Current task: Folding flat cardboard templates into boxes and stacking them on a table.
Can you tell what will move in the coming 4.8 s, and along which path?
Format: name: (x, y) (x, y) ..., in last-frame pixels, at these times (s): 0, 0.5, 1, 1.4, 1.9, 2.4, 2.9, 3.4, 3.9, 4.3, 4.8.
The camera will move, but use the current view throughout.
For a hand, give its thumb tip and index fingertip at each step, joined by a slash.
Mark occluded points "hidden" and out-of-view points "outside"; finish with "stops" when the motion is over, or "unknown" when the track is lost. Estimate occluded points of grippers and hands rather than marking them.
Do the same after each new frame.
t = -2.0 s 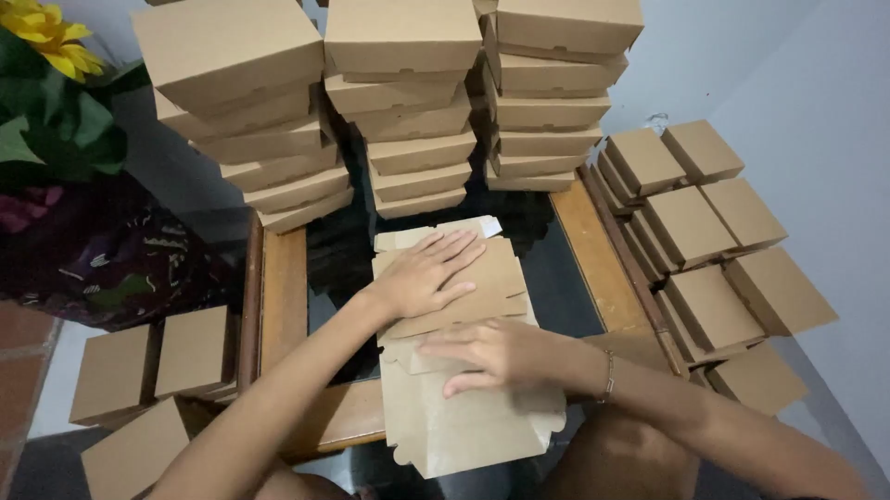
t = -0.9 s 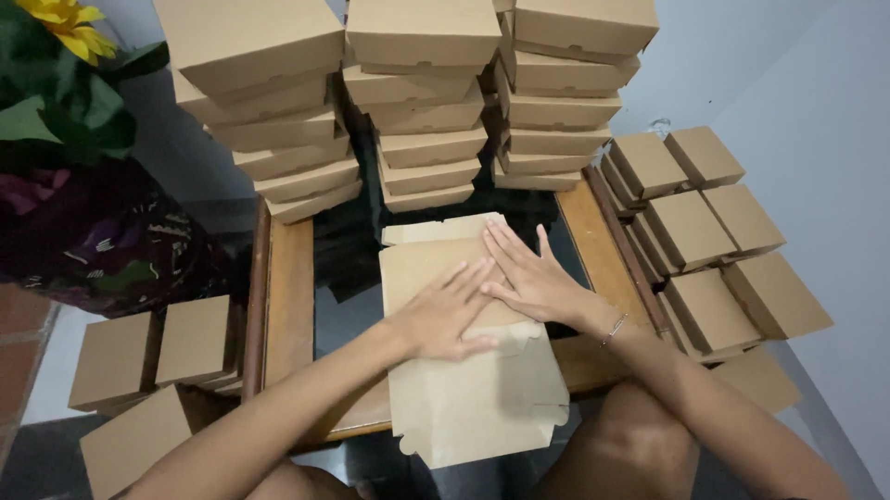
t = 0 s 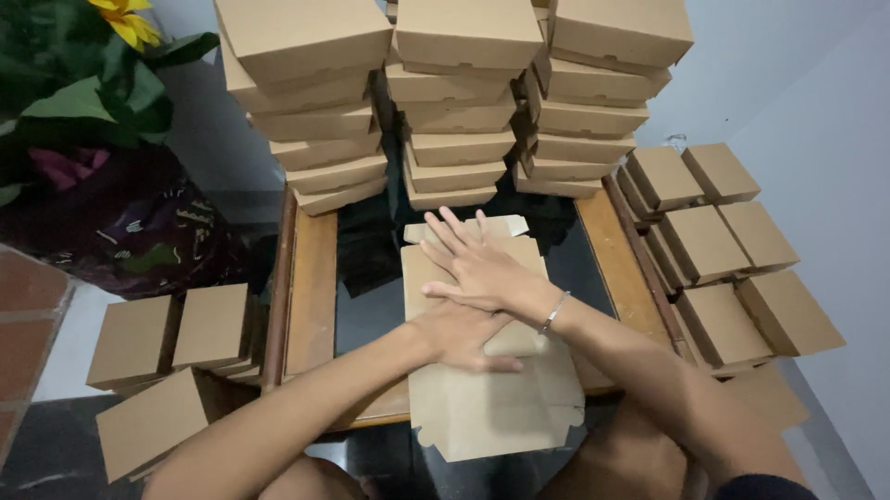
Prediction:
left hand: (524, 369)/(525, 313) (527, 369)/(529, 308) (537, 341)/(529, 283) (571, 278)/(542, 220) (549, 290)/(536, 238) (508, 285)/(492, 233) (476, 291)/(456, 231) (463, 304)/(437, 224) (456, 304)/(427, 219) (462, 302)/(431, 224) (457, 301)/(439, 235)
right hand: (421, 295)/(420, 246) (460, 285)/(455, 248) (524, 277)/(519, 239) (526, 279)/(522, 244) (526, 277)/(527, 244) (525, 277)/(525, 240) (524, 277)/(525, 241) (491, 277)/(488, 246) (424, 276)/(421, 245) (445, 271)/(437, 248) (505, 263)/(494, 242)

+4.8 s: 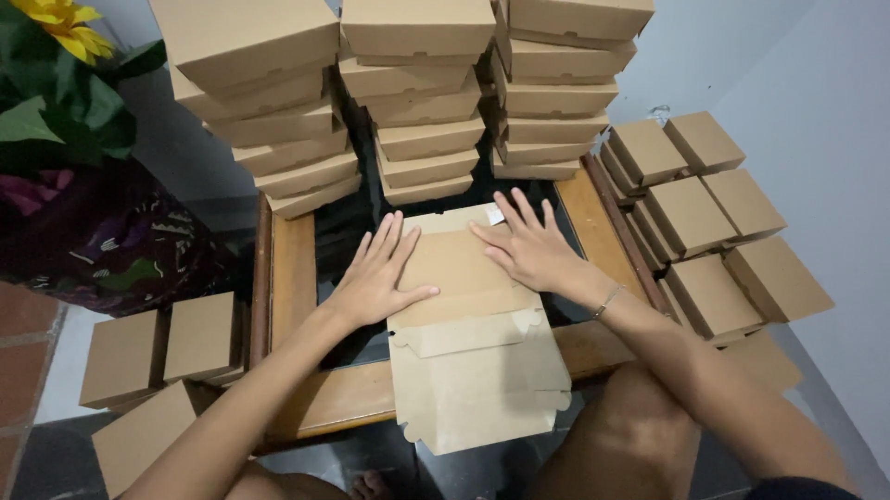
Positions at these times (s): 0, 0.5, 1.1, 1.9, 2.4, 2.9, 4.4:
flat brown cardboard box template: (459, 285) (460, 282) (463, 281) (462, 285) (460, 263) stops
left hand: (439, 294)/(417, 230) (407, 295)/(402, 239) (405, 306)/(406, 249) (417, 270)/(421, 243) (437, 204)/(436, 203) (436, 203)/(436, 204) (465, 183)/(469, 203)
right hand: (486, 252)/(474, 232) (513, 246)/(505, 231) (529, 267)/(513, 235) (515, 240)/(498, 231) (484, 266)/(486, 235) (459, 298)/(452, 250) (482, 313)/(474, 286)

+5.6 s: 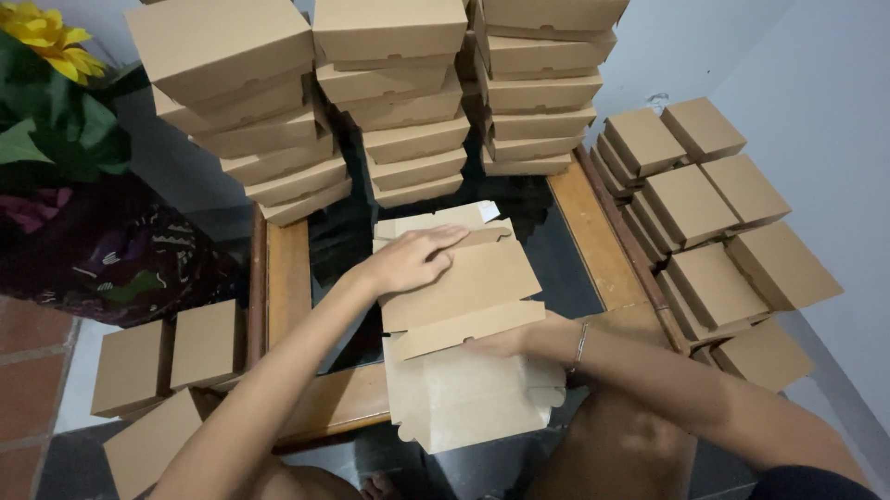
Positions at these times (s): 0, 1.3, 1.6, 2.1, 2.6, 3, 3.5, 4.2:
left hand: (450, 253)/(471, 230) (460, 279)/(469, 253) (463, 287)/(462, 247) (438, 234)/(443, 230) (436, 240)/(435, 229) (481, 286)/(479, 247) (492, 316)/(494, 255) (491, 329)/(499, 262)
right hand: (468, 369)/(486, 355) (463, 244)/(452, 227) (476, 248)/(469, 216) (486, 235)/(482, 209) (486, 248)/(484, 221) (498, 246)/(481, 223) (516, 244)/(482, 227) (511, 235)/(473, 233)

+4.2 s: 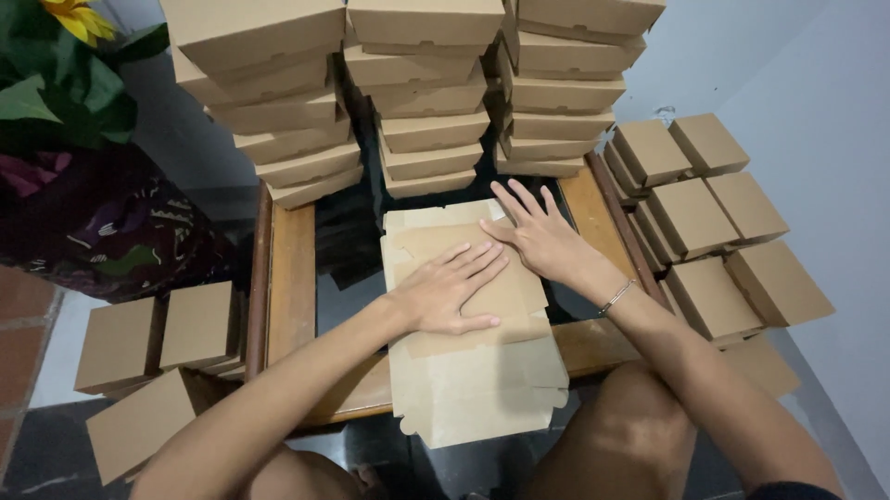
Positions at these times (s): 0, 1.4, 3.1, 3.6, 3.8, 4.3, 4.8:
left hand: (499, 327)/(510, 261) (498, 328)/(498, 276) (506, 278)/(492, 233) (505, 283)/(496, 234) (505, 282)/(496, 234) (505, 281)/(492, 226) (521, 295)/(488, 220)
right hand: (522, 234)/(483, 230) (472, 239)/(429, 236) (646, 347)/(615, 340) unknown

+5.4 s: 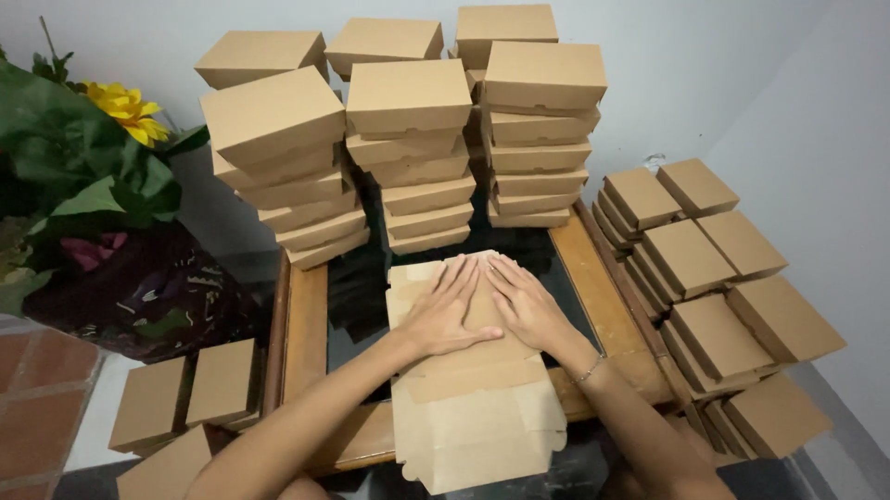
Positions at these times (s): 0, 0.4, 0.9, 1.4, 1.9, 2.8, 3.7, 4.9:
flat brown cardboard box template: (463, 329) (465, 330) (464, 327) (462, 328) (466, 325) (467, 333) (456, 310) (444, 237)
left hand: (506, 338)/(476, 270) (466, 332)/(440, 274) (441, 327)/(422, 277) (438, 322)/(420, 277) (428, 313)/(421, 277) (403, 339)/(422, 288) (420, 291)/(415, 280) (406, 241)/(417, 243)
right hand: (492, 296)/(483, 268) (495, 296)/(485, 271) (497, 297)/(487, 272) (498, 298)/(487, 273) (494, 289)/(485, 266) (528, 281)/(499, 266) (519, 284)/(529, 258) (515, 310)/(574, 274)

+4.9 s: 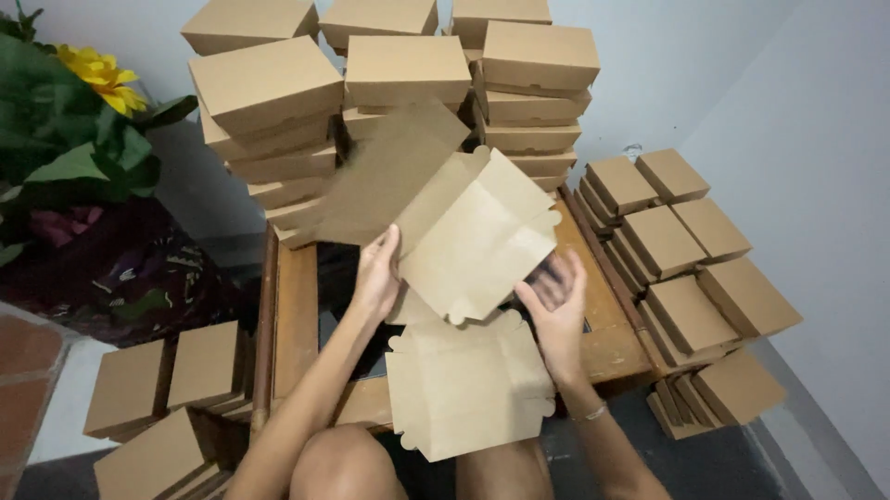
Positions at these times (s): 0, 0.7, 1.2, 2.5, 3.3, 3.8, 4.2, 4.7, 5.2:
flat brown cardboard box template: (438, 215) (471, 334) (461, 330) (462, 343) stops
left hand: (400, 218)/(410, 222) (387, 218)/(428, 232) (410, 256)/(408, 223) (447, 282)/(443, 259) (422, 278)/(429, 249) (423, 280)/(424, 245) (426, 286)/(422, 238) (430, 302)/(415, 230) (433, 299)/(413, 230)
right hand: (509, 286)/(565, 252) (443, 227)/(439, 220) (447, 252)/(434, 228) (466, 281)/(449, 261) (473, 298)/(483, 260) (454, 293)/(456, 263) (433, 290)/(431, 267) (396, 293)/(401, 277) (418, 291)/(417, 268)

